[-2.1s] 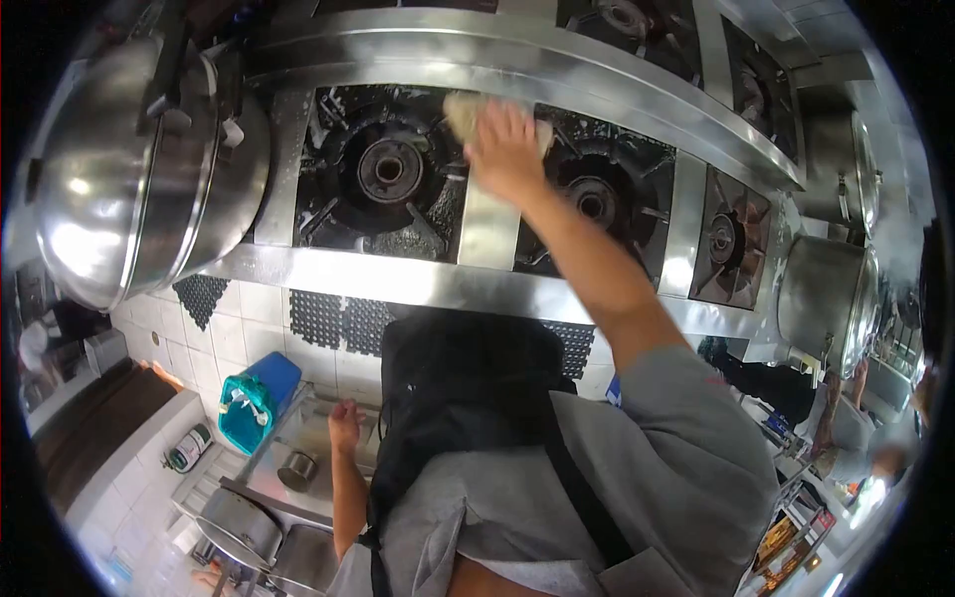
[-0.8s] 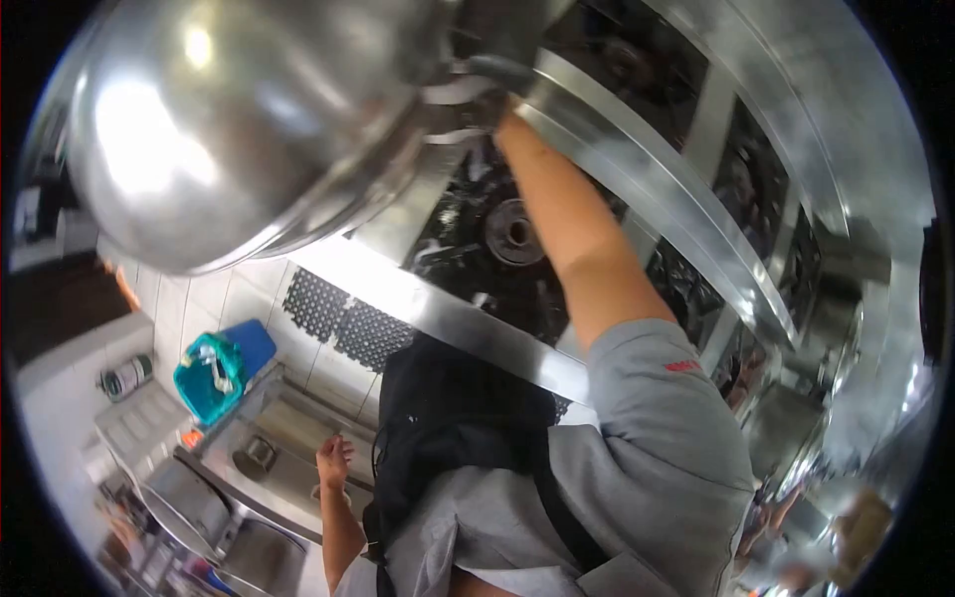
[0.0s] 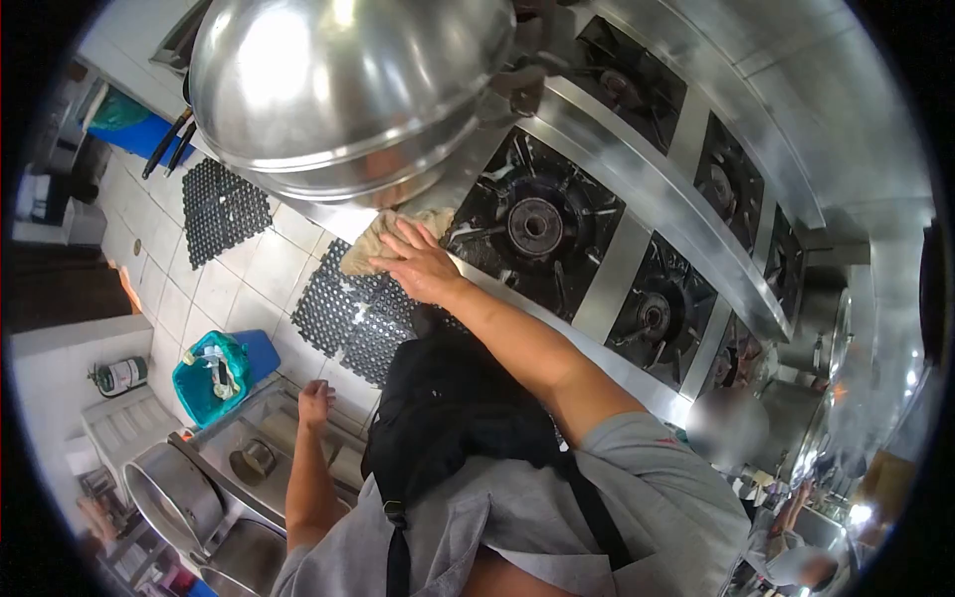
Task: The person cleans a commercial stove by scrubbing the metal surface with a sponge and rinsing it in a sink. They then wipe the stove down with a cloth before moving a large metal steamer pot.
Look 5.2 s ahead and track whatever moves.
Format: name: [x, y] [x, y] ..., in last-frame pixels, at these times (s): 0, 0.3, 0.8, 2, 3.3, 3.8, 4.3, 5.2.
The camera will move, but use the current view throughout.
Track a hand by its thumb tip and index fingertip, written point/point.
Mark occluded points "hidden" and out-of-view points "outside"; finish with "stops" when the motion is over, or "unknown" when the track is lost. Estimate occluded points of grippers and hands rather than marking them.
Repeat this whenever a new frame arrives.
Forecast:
beige cloth: [388, 240] [528, 332] [695, 451] [607, 368] [604, 144] [700, 259] [606, 322] [716, 261]
left hand: [325, 382]/[329, 384] [357, 418]/[359, 419] [364, 425]/[364, 425] [277, 369]/[278, 368] [397, 356]/[395, 358] [336, 375]/[340, 378] [312, 358]/[315, 358] [400, 436]/[402, 437]
right hand: [401, 271]/[385, 264] [533, 361]/[521, 355] [692, 449]/[705, 445] [639, 369]/[631, 336] [606, 155]/[615, 138] [679, 258]/[684, 248] [562, 343]/[578, 315] [730, 263]/[723, 244]

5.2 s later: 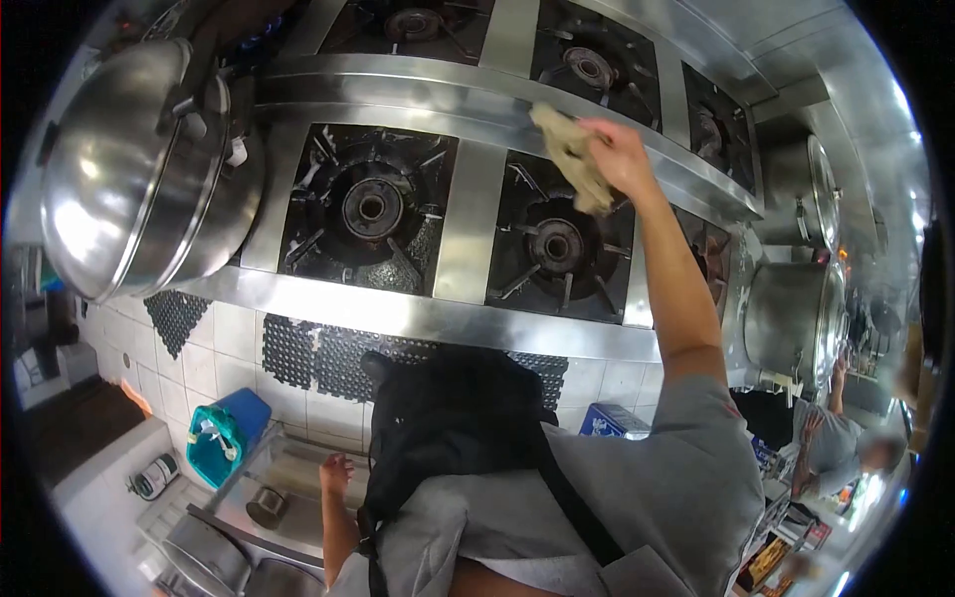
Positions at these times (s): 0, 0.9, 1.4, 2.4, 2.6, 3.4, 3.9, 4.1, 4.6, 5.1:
beige cloth: [573, 155] [410, 117] [339, 120] [332, 152] [286, 162] [294, 263] [314, 321] [421, 321] [421, 237] [467, 165]
left hand: [340, 451]/[344, 451] [313, 480]/[308, 476] [257, 447]/[262, 446] [331, 464]/[337, 464] [336, 480]/[341, 478] [342, 499]/[347, 497] [321, 502]/[324, 502] [320, 498]/[323, 498] [280, 474]/[281, 473] [280, 435]/[281, 436]
right hand: [595, 149]/[574, 129] [392, 133]/[384, 115] [333, 126]/[327, 117] [313, 137]/[299, 136] [296, 168]/[278, 162] [276, 272]/[265, 266] [335, 342]/[313, 329] [431, 347]/[424, 326] [422, 258]/[414, 235] [432, 175]/[440, 165]

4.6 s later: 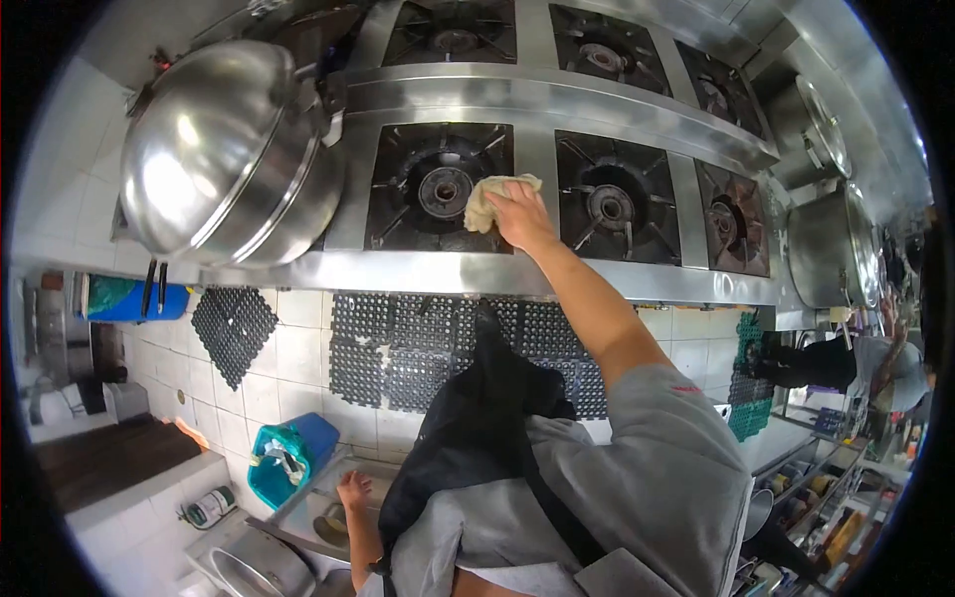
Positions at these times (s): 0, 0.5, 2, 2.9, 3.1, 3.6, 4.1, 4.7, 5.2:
beige cloth: [497, 200] [523, 144] [208, 348] [144, 322] [136, 283] [155, 265] [155, 265] hidden hidden
large steel steamer pot with domed lid: [231, 157] [231, 157] [231, 157] [231, 157] [231, 157] [231, 157] [231, 157] [257, 151] [233, 153]
left hand: [357, 469]/[358, 470] [362, 420]/[363, 421] [183, 351]/[188, 350] [134, 335]/[139, 335] [139, 341]/[143, 342] [124, 308]/[127, 305] [119, 243]/[131, 240] [177, 190]/[189, 183] [152, 199]/[173, 192]
right hand: [503, 212]/[493, 193] [497, 151]/[502, 144] [196, 342]/[207, 336] [133, 320]/[142, 310] [129, 295]/[127, 280] [163, 337]/[166, 325] [279, 374]/[291, 372] [345, 172]/[347, 176] [345, 85]/[341, 86]

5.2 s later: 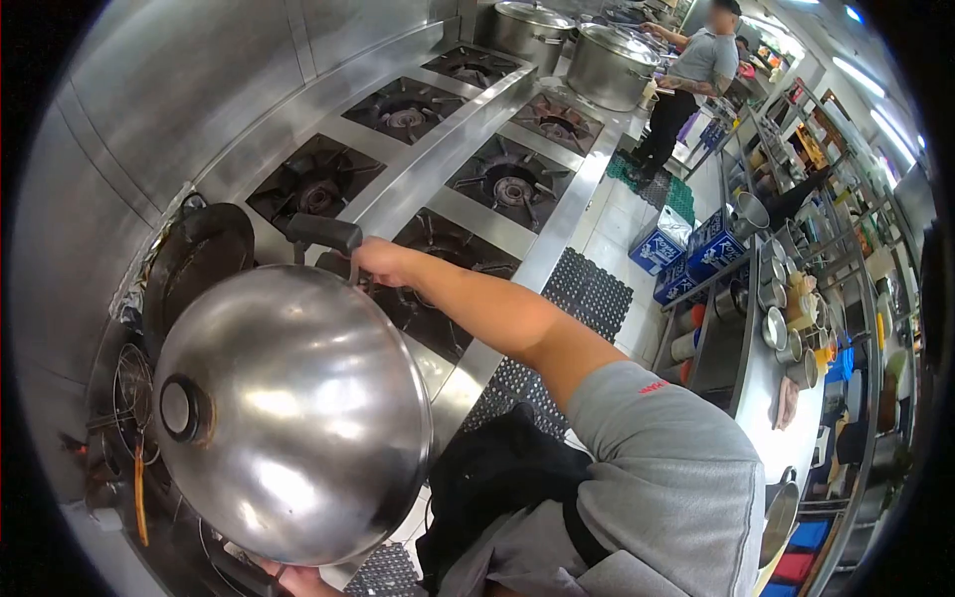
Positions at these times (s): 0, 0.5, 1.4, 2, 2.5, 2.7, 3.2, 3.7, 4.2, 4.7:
large steel steamer pot with domed lid: [291, 410] [304, 416] [497, 271] [607, 151] [604, 99] [597, 91] [590, 77] [588, 72] [593, 67] [597, 75]
left hand: [256, 542]/[261, 517] [261, 510]/[245, 485] [378, 303]/[389, 282] [527, 109]/[535, 120] [521, 71]/[538, 84] [519, 64]/[528, 78] [526, 37]/[528, 53] [518, 42]/[517, 53] [565, 106]/[565, 113] [610, 250]/[593, 250]
right hand: [342, 257]/[337, 262] [378, 282]/[373, 287] [617, 209]/[614, 206] [677, 140]/[670, 145] [665, 94]/[656, 97] [658, 89]/[647, 92] [653, 90]/[644, 90] [651, 87]/[642, 87] [651, 90]/[645, 94] [649, 237]/[649, 240]

